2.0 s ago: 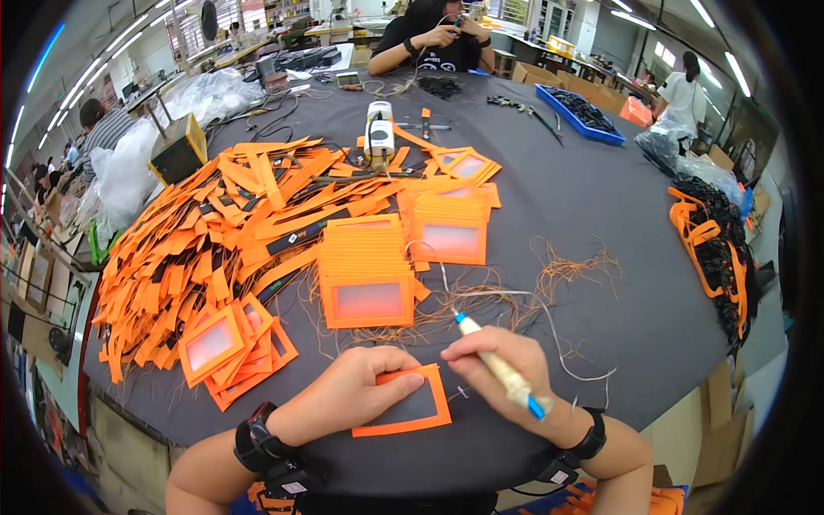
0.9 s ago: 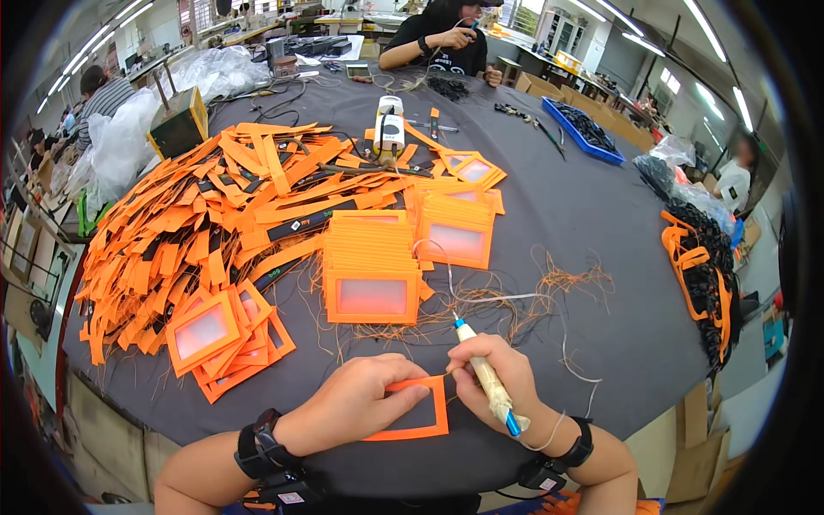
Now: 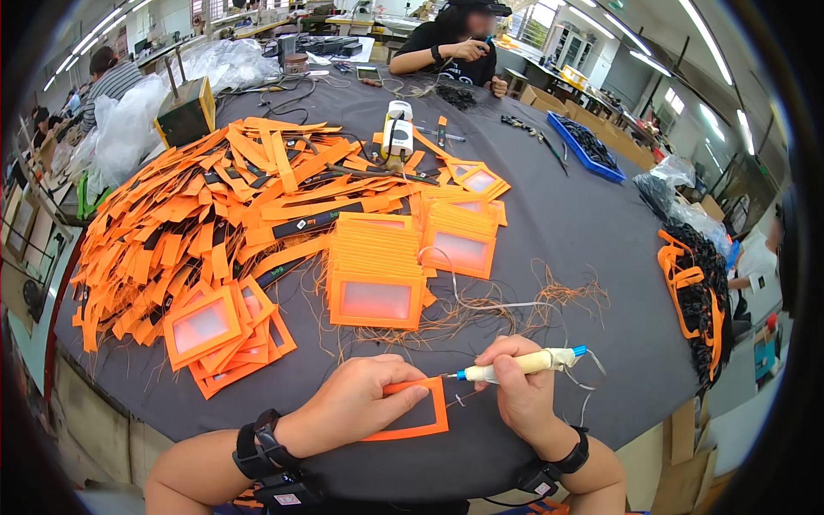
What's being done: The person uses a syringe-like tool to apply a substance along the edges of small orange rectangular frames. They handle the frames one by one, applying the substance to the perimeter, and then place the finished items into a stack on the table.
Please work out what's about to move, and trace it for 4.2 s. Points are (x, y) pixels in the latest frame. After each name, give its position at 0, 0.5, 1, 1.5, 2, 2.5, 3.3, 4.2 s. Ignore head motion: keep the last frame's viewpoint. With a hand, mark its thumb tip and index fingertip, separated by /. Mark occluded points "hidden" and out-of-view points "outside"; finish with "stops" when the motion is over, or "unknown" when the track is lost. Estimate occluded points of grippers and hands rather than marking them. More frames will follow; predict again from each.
cream and blue corded pen tool: (520, 364) (520, 362) (525, 363) (528, 360) (476, 386) (518, 362) (522, 350) (503, 366)
orange frame with clear window: (403, 409) (404, 409) (403, 410) (403, 410) (405, 411) (406, 398) (436, 356) (419, 338)
left hand: (422, 395)/(422, 386) (422, 395)/(422, 386) (424, 395)/(421, 386) (421, 396)/(421, 387) (422, 399)/(423, 387) (414, 375)/(414, 373) (414, 360)/(419, 369) (397, 340)/(409, 349)
right hand: (496, 359)/(482, 362) (498, 357)/(483, 361) (505, 355)/(489, 360) (509, 352)/(491, 350) (438, 397)/(447, 362) (488, 353)/(491, 333) (479, 348)/(498, 322) (477, 360)/(467, 355)

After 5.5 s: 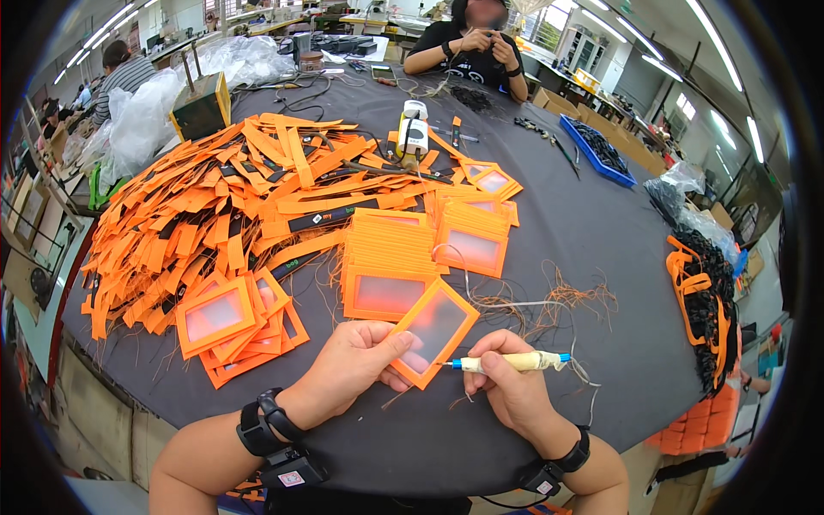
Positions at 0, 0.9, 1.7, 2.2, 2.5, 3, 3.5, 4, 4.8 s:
cream and blue corded pen tool: (510, 362) (506, 372) (520, 366) (529, 362) (499, 393) (509, 371) (501, 370) (489, 370) hidden
orange frame with clear window: (431, 333) (431, 334) (432, 333) (435, 334) (441, 358) (447, 397) (440, 398) stops
left hand: (410, 335)/(421, 344) (411, 335)/(422, 345) (411, 336)/(422, 346) (415, 337)/(424, 346) (419, 346)/(436, 351) (418, 381)/(414, 378) (408, 384)/(398, 375) (403, 377)/(398, 373) (408, 372)/(401, 369)

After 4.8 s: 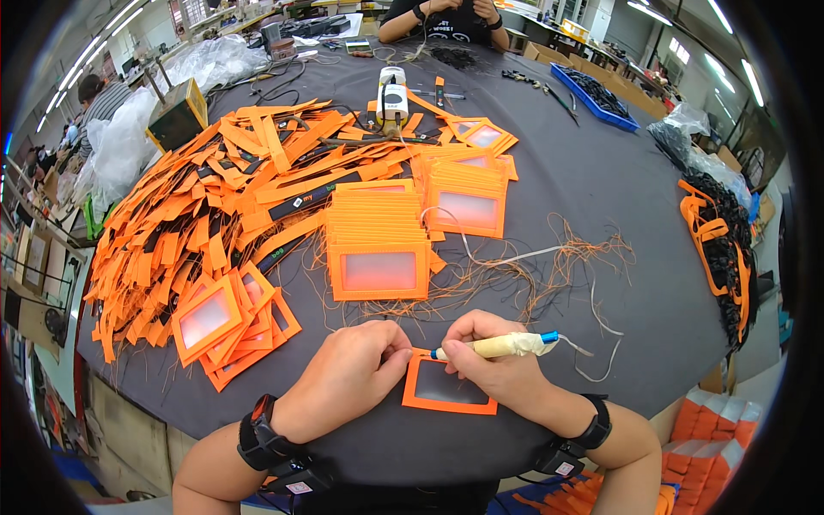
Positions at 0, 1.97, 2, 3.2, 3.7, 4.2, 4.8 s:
cream and blue corded pen tool: hidden (572, 286) (572, 287) (578, 308) (473, 252) (427, 336) (640, 288)
orange frame with clear window: (451, 382) (201, 306) stops
orange frame with clear window: (379, 272) (379, 272) (379, 272) (402, 305) (403, 269) (328, 217) (355, 240)
orange frame with clear window: hidden hidden hidden (409, 279) (406, 234) (389, 209) (389, 209)
bunch of orange thread scraps: (529, 267) (529, 267) (529, 267) (529, 267) (529, 267) (557, 267) (592, 246)
left hand: (409, 354)/(402, 351) (352, 284)/(353, 255) (352, 284)/(352, 255) (399, 325)/(370, 314) (388, 266)/(389, 274) (313, 213)/(344, 209) (337, 233)/(354, 235)

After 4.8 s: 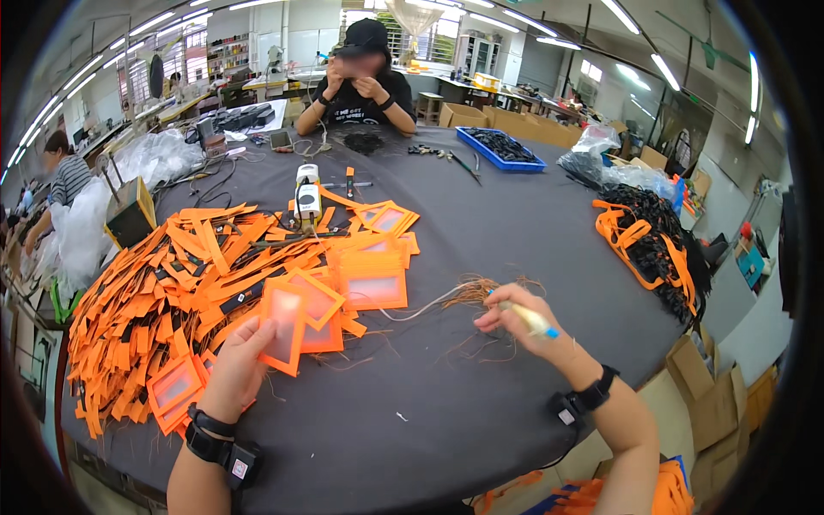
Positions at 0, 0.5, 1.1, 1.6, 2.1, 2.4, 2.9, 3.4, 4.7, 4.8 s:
cream and blue corded pen tool: (529, 318) (444, 341) (413, 415) (423, 392) (416, 378) (414, 379) (412, 382) (414, 380) (410, 390) (410, 390)
orange frame with clear window: (283, 327) (338, 422) (341, 412) (358, 394) (342, 375) stops
left hand: (269, 323)/(283, 323) (329, 464)/(317, 416) (325, 437)/(312, 403) (337, 409)/(321, 405) (322, 394)/(329, 384) stops
right hand: (497, 312)/(489, 303) (416, 334)/(403, 339) (370, 427)/(375, 419) (401, 390)/(398, 397) (392, 375)/(392, 374) (390, 377)/(390, 375) (387, 379)/(388, 379) (389, 381)/(387, 378) (383, 392)/(385, 390) (383, 393)/(384, 391)

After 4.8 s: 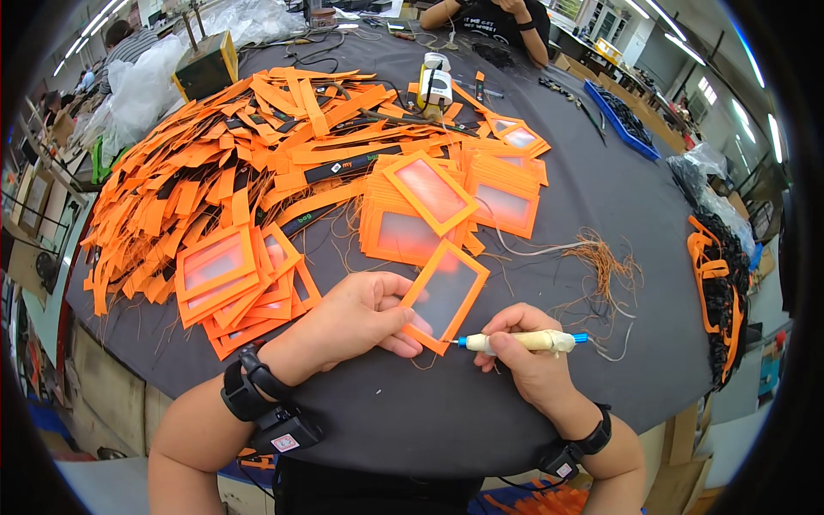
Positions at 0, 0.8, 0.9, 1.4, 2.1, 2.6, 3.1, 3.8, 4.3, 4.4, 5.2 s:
cream and blue corded pen tool: (521, 341) (564, 327) (569, 321) (563, 335) (555, 330) (584, 335) (571, 335) (573, 334) (575, 352) (558, 366) (504, 372)
orange frame with clear window: (443, 296) (447, 295) (449, 294) (457, 314) (468, 345) (465, 336) (467, 337) (467, 336) (471, 351) stops
left hand: (415, 312)/(421, 301) (416, 327)/(433, 293) (416, 329)/(434, 292) (424, 335)/(435, 298) (434, 347)/(431, 330) (439, 349)/(446, 342) (440, 348)/(450, 339) (441, 348)/(453, 340) (446, 350)/(441, 351) (450, 350)/(439, 347) unknown
right hand: (491, 335)/(490, 332) (552, 309)/(541, 304) (557, 304)/(547, 296) (539, 321)/(535, 311) (513, 322)/(526, 295) (554, 316)/(553, 291) (540, 322)/(537, 303) (543, 319)/(537, 305) (541, 334)/(555, 322) (521, 352)/(539, 341) (472, 377)/(475, 353)

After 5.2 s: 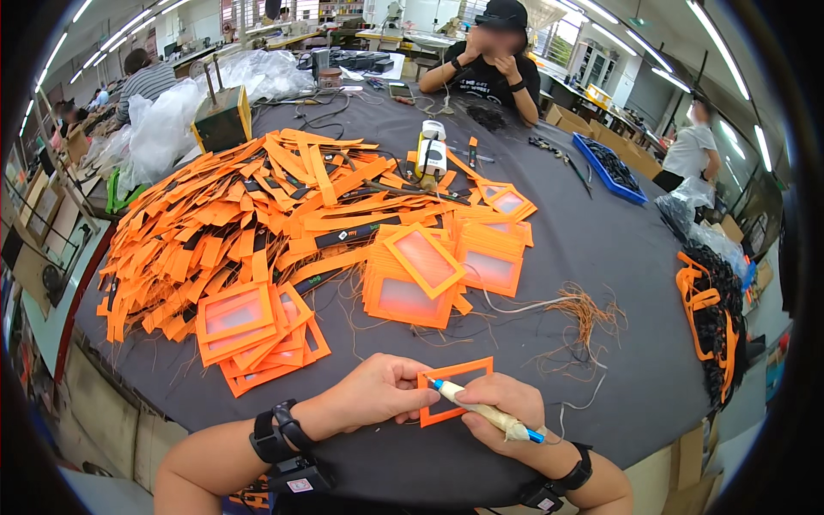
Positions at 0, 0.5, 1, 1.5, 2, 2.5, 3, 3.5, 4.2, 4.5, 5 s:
cream and blue corded pen tool: (488, 411) (488, 411) (523, 384) (531, 379) (511, 360) (483, 372) (480, 375) (479, 377) (479, 377) (479, 376) (528, 332)
right hand: (460, 416)/(461, 395) (462, 415)/(461, 396) (488, 389)/(498, 369) (497, 378)/(506, 357) (480, 358)/(470, 359) (446, 367)/(450, 373) (441, 373)/(446, 377) (439, 374)/(445, 378) (439, 375)/(445, 378) (438, 375)/(444, 377) (515, 316)/(507, 329)

